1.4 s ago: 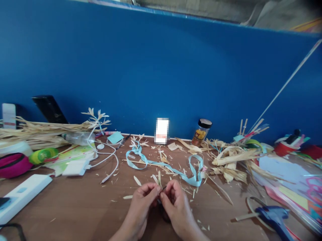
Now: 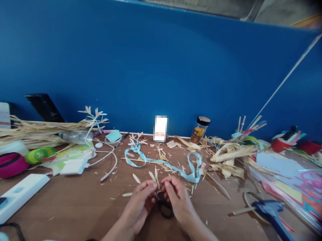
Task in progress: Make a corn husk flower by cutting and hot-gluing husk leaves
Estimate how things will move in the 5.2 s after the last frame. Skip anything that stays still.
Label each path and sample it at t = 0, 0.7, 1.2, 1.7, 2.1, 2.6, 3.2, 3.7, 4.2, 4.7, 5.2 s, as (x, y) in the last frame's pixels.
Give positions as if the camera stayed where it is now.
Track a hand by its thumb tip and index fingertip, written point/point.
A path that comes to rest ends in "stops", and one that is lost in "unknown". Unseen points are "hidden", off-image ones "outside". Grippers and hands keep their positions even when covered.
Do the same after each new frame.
small corn husk leaf sprig: (156, 179) (160, 181) (161, 181) stops
left hand: (157, 184)/(156, 185) (161, 187)/(160, 189) (161, 187)/(161, 189) (162, 188)/(161, 191) (162, 188)/(161, 191) (162, 189)/(162, 192) stops

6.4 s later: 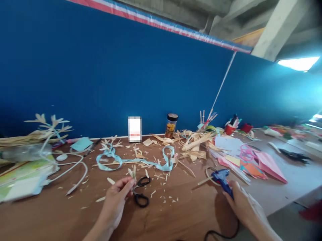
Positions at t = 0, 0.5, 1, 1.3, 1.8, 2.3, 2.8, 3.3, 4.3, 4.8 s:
blue hot glue gun: (222, 179) (229, 168) (179, 173) (157, 176) (156, 177) (156, 178) (157, 179) (156, 179) stops
right hand: (226, 190)/(227, 187) (231, 181)/(232, 171) (180, 187)/(179, 194) (160, 186)/(159, 194) (158, 185)/(156, 192) (159, 186)/(156, 191) (159, 187)/(156, 190) (159, 189)/(157, 192) (158, 189)/(155, 189) (157, 188)/(154, 188)

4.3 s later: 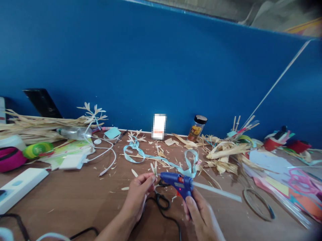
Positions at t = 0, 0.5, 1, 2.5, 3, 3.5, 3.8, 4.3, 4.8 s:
small corn husk leaf sprig: (154, 171) (155, 171) (155, 171) (155, 171) (159, 174) (161, 176) (162, 176) (162, 177) (161, 175)
blue hot glue gun: (182, 183) (181, 182) (180, 182) (233, 203) (231, 201) stops
left hand: (156, 176)/(156, 176) (155, 176)/(156, 177) (156, 176)/(157, 176) (158, 177)/(158, 177) (161, 179)/(161, 180) (162, 181)/(164, 184) (162, 182)/(164, 183) (164, 184)/(165, 184) (162, 181)/(164, 180)
right hand: (186, 197)/(180, 194) (185, 195)/(179, 193) (185, 194)/(179, 191) (238, 218)/(242, 209) (172, 183)/(170, 182) (162, 178)/(161, 179) (162, 179)/(161, 182) (164, 181)/(161, 182) (163, 181)/(160, 179)

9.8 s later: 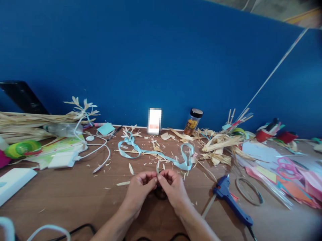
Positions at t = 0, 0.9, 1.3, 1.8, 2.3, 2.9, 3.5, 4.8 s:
left hand: (160, 177)/(159, 175) (159, 177)/(159, 173) (158, 177)/(158, 175) (159, 177)/(158, 179) (159, 177)/(159, 178) (161, 179)/(161, 181) stops

